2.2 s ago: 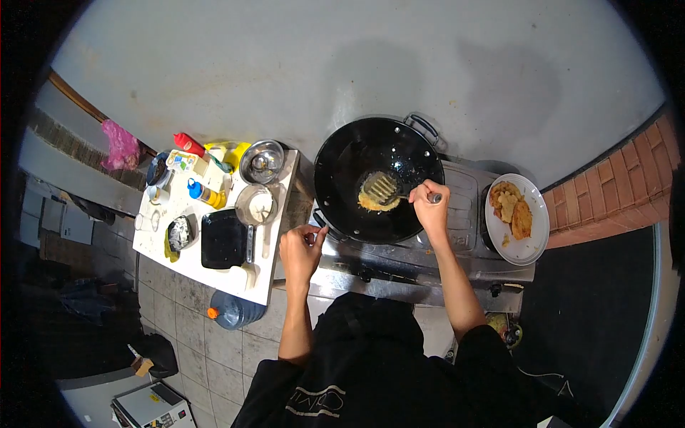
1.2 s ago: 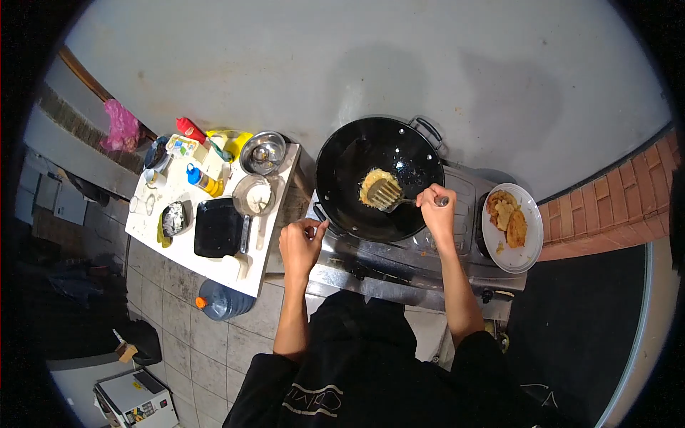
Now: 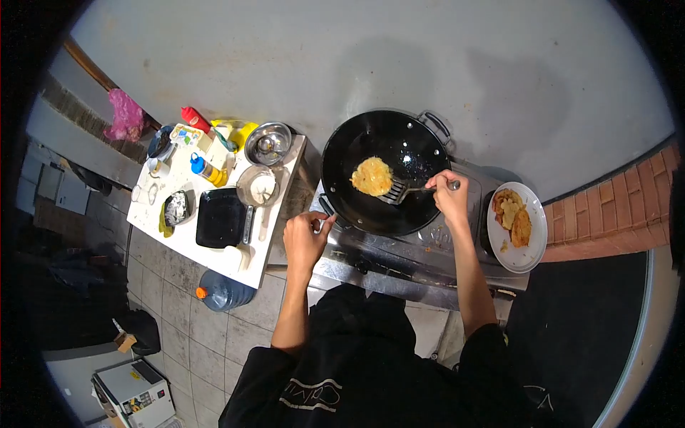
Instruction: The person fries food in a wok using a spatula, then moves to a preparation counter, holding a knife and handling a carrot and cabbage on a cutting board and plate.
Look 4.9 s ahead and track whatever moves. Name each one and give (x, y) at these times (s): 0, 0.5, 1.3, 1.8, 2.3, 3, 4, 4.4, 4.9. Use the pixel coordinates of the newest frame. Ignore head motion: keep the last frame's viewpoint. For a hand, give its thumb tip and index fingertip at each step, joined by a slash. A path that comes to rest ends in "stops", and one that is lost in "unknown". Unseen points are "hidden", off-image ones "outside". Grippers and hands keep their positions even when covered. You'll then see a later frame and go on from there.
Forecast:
slotted metal spatula: (411, 189) (408, 184) (413, 186) (393, 186) (390, 185) (421, 183) (391, 165) (402, 186) (404, 185)
round golden fritter: (371, 177) (367, 166) (377, 175) (356, 169) (354, 166) (389, 173) (381, 185) (386, 184) (387, 182)
right hand: (438, 180)/(431, 187) (436, 176)/(429, 182) (436, 174)/(430, 181) (425, 178)/(419, 185) (422, 180)/(415, 186) (449, 174)/(442, 182) (414, 144)/(412, 153) (433, 177)/(427, 186) (434, 180)/(428, 189)

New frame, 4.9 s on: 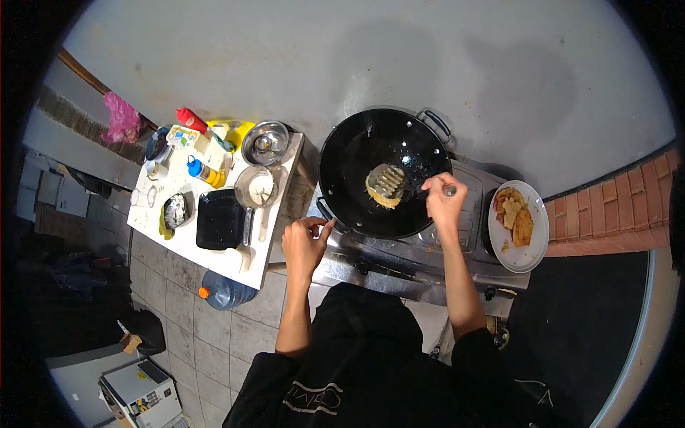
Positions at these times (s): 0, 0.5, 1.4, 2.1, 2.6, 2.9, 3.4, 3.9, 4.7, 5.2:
slotted metal spatula: (404, 187) (429, 176) (401, 182) (415, 188) (431, 182) (447, 175) (402, 187) (403, 188) stops
round golden fritter: (385, 186) (391, 183) (365, 175) (382, 185) (403, 187) (385, 187) stops
right hand: (434, 182)/(428, 191) (440, 154)/(441, 160) (425, 170)/(420, 176) (437, 173)/(432, 180) (438, 158)/(440, 161) (459, 151)/(459, 156) (431, 173)/(426, 181) (428, 176)/(425, 185) (429, 184)/(425, 191) (430, 185)/(427, 194)

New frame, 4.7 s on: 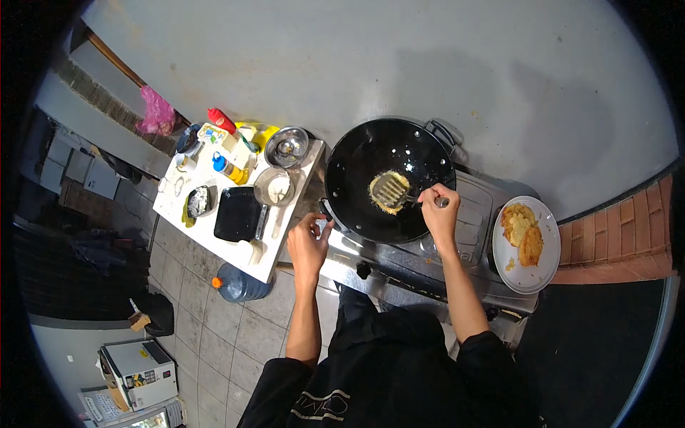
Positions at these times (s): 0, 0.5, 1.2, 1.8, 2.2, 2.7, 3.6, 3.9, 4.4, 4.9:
left hand: (331, 225)/(322, 220) (332, 223)/(321, 219) (329, 215)/(320, 218) (323, 207)/(313, 209) stops

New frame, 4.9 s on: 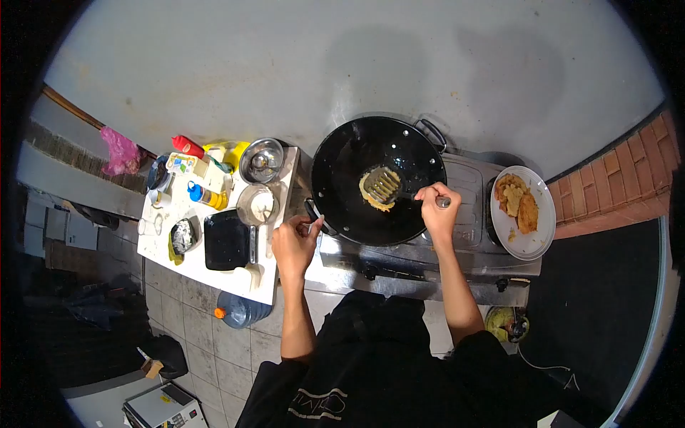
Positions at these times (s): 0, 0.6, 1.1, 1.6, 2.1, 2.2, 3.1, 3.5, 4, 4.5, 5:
slotted metal spatula: (398, 193) (395, 194) (395, 194) (412, 182) (406, 193) (401, 195) (400, 196) (397, 189) stops
right hand: (430, 188)/(422, 197) (421, 187)/(425, 201) (420, 189)/(423, 202) (445, 167)/(438, 180) (434, 178)/(431, 187) (432, 182)/(427, 191) (428, 185)/(429, 198) (425, 181)/(418, 191) (421, 186)/(422, 199) (421, 188)/(422, 200) (423, 192)/(423, 201)

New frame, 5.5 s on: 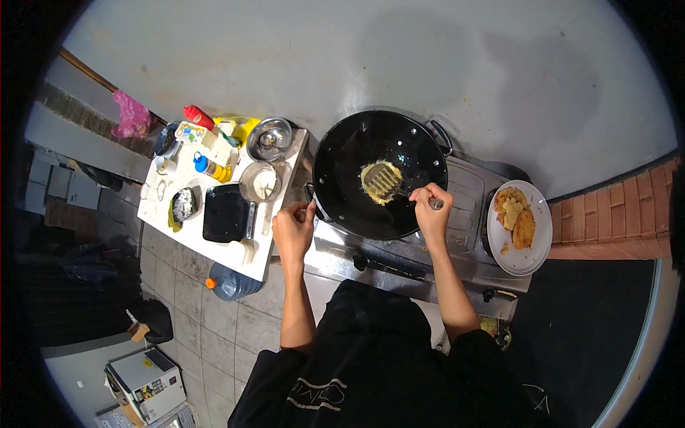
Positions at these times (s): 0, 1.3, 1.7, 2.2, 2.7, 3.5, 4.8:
slotted metal spatula: (397, 189) (402, 187) (410, 189) (405, 191) (407, 193) (413, 191) (397, 190)
right hand: (423, 191)/(418, 201) (423, 183)/(421, 192) (436, 186)/(430, 191) (428, 189)/(423, 195) (431, 194)/(428, 198) (426, 204)/(427, 202) (401, 200)/(396, 191)

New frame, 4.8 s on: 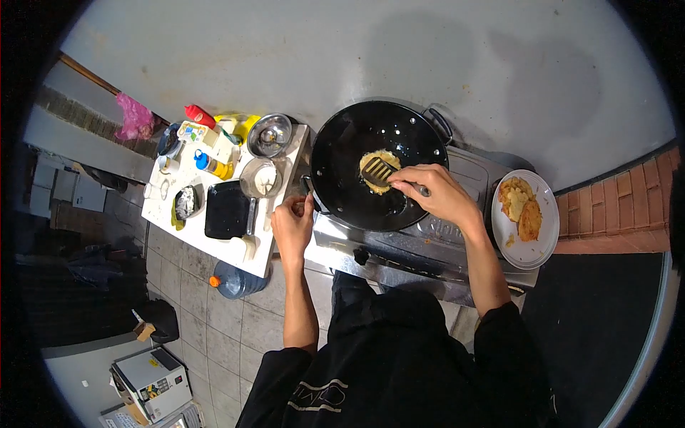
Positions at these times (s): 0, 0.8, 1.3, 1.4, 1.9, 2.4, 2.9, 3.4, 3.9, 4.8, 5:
slotted metal spatula: (394, 178) (401, 177) (412, 168) (404, 170) (392, 174) stops
right hand: (397, 188)/(393, 180) (409, 183)/(405, 177) (448, 156)/(437, 158) (444, 159)/(432, 162) (420, 161)/(414, 173) (423, 166)/(414, 177) (424, 160)/(416, 175) (428, 161)/(416, 177) (423, 165)/(417, 184) (419, 175)/(420, 189) (421, 176)/(421, 191)

